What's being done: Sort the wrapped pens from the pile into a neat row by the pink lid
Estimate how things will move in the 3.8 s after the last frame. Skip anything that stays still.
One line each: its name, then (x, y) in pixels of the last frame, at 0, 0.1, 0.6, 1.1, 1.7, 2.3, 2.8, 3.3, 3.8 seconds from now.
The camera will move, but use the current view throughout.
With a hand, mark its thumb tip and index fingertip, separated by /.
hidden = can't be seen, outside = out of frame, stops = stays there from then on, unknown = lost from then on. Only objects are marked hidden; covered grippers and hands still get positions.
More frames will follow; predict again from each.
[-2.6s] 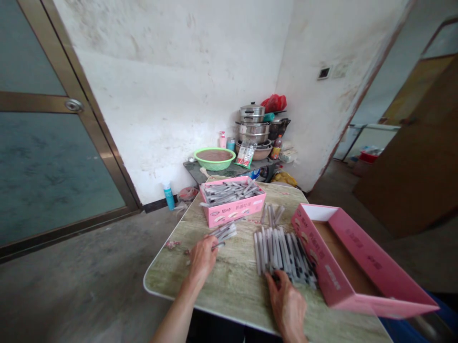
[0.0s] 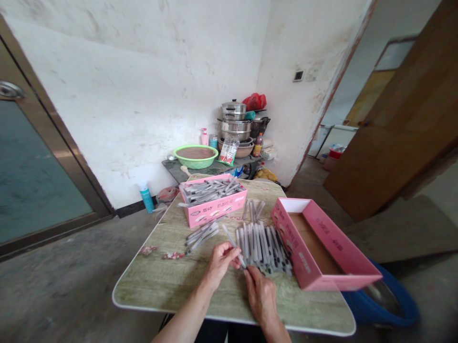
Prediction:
translucent white pen barrel: (234, 247) (234, 247) (235, 246) (234, 246) (232, 245) (225, 242) (203, 234) (236, 247) (238, 249)
thin pen refill with black tip: hidden hidden hidden hidden hidden (243, 265) (249, 257) (250, 259) (251, 255)
left hand: (239, 249)/(240, 252) (240, 249)/(240, 253) (240, 249)/(240, 253) (240, 249)/(240, 253) (238, 247)/(237, 250) (230, 241)/(231, 245) (211, 235)/(214, 236) (241, 252)/(242, 256) (242, 252)/(238, 242)
right hand: (248, 272)/(244, 271) (248, 273)/(245, 272) (246, 272)/(245, 272) (247, 272)/(244, 272) (247, 273)/(245, 275) (250, 275)/(246, 275) (261, 275)/(258, 276) (252, 274)/(248, 276) (258, 270)/(256, 276)

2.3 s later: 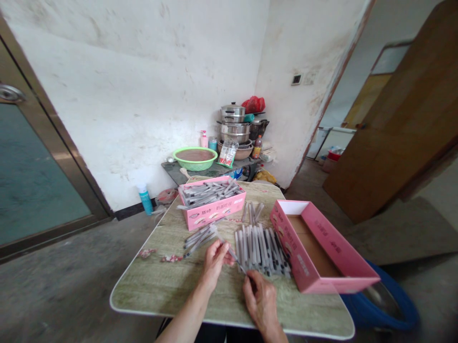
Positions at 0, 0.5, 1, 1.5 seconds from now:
translucent white pen barrel: (223, 245) (202, 236) (235, 250) (236, 251)
thin pen refill with black tip: (242, 268) (248, 260) (248, 262) (250, 258)
left hand: (229, 244)/(229, 247) (209, 238)/(212, 239) (240, 254)/(240, 258) (241, 255)/(237, 244)
right hand: (249, 278)/(244, 278) (260, 278)/(257, 279) (250, 276)/(247, 279) (256, 273)/(254, 279)

